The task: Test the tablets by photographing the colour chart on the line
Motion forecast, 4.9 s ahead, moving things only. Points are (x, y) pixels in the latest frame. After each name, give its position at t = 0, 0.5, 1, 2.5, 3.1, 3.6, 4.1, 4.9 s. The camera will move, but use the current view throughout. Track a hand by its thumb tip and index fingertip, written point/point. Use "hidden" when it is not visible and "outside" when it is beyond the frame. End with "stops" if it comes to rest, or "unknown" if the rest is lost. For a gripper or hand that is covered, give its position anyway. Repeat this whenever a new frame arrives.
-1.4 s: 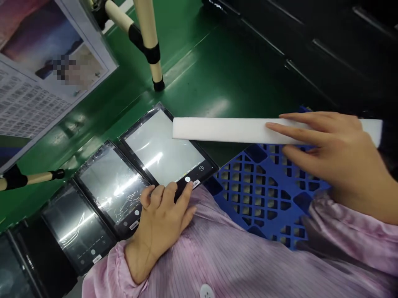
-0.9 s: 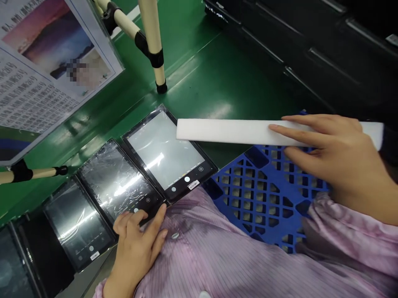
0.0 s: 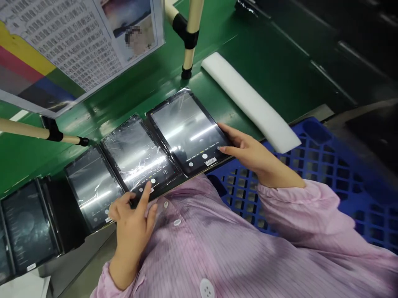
black tablet in protective film: (95, 187) (95, 187) (96, 192) (51, 174) (51, 229) (77, 214) (96, 195) (96, 195)
black tablet in protective film: (138, 157) (138, 157) (138, 157) (138, 157) (138, 157) (138, 157) (138, 157) (159, 181)
left hand: (151, 202)/(150, 187) (119, 220)/(118, 206) (69, 217)/(72, 205) (137, 208)/outside (38, 251)/(29, 224) (45, 250)/(45, 228) (78, 213)/(78, 204) (132, 225)/(137, 200)
right hand: (216, 146)/(213, 124) (215, 138)/(215, 124) unknown

